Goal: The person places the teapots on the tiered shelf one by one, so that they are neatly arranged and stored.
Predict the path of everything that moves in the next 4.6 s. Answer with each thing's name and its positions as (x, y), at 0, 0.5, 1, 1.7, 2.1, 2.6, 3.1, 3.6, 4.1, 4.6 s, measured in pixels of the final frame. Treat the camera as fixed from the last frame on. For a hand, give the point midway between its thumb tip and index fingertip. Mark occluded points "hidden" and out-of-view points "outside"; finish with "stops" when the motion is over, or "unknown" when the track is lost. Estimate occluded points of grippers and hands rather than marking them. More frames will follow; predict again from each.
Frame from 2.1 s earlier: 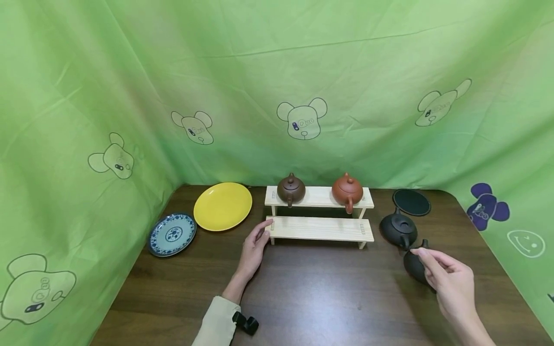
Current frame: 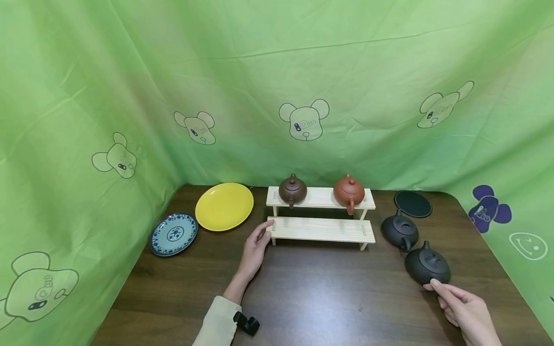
black clay teapot: (428, 266) (428, 266) (427, 266) (435, 267) (441, 267) (435, 264) (417, 261) (395, 256) (370, 249) (356, 246)
right hand: (434, 288) (435, 286) (437, 287) (447, 286) (451, 287) (445, 286) (427, 284) (406, 279) (381, 274) (365, 270)

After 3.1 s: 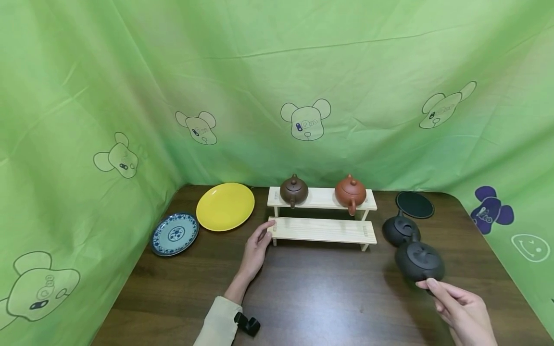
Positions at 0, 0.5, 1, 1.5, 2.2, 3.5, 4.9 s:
black clay teapot: (420, 262) (398, 258) (372, 251) (358, 248) (338, 243) (314, 232) (298, 224)
right hand: (428, 285) (408, 281) (383, 275) (367, 271) (343, 263) (315, 248) (296, 238)

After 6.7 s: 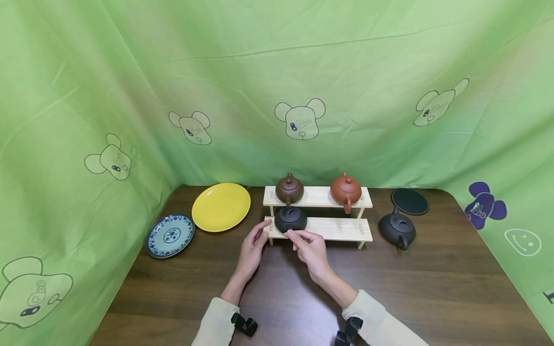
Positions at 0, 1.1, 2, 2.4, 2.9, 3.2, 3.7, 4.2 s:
right hand: (290, 235) (313, 243) (350, 244) (364, 247) (382, 249) (398, 247) (413, 247) (414, 249)

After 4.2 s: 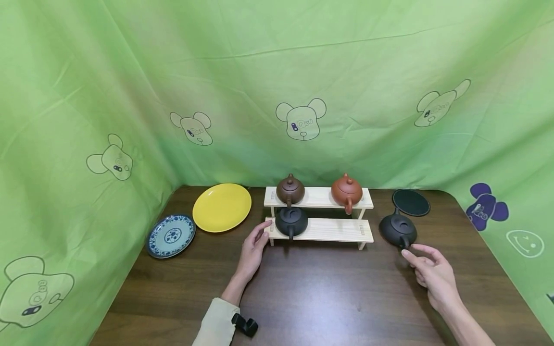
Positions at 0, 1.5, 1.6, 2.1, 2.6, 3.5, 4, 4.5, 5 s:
black clay teapot: (398, 230) (398, 229) (398, 229) (398, 230) (399, 232) (396, 234) (383, 237) (366, 240) (354, 237)
right hand: (416, 250) (411, 245) (410, 244) (410, 246) (410, 248) (408, 252) (397, 257) (380, 261) (366, 256)

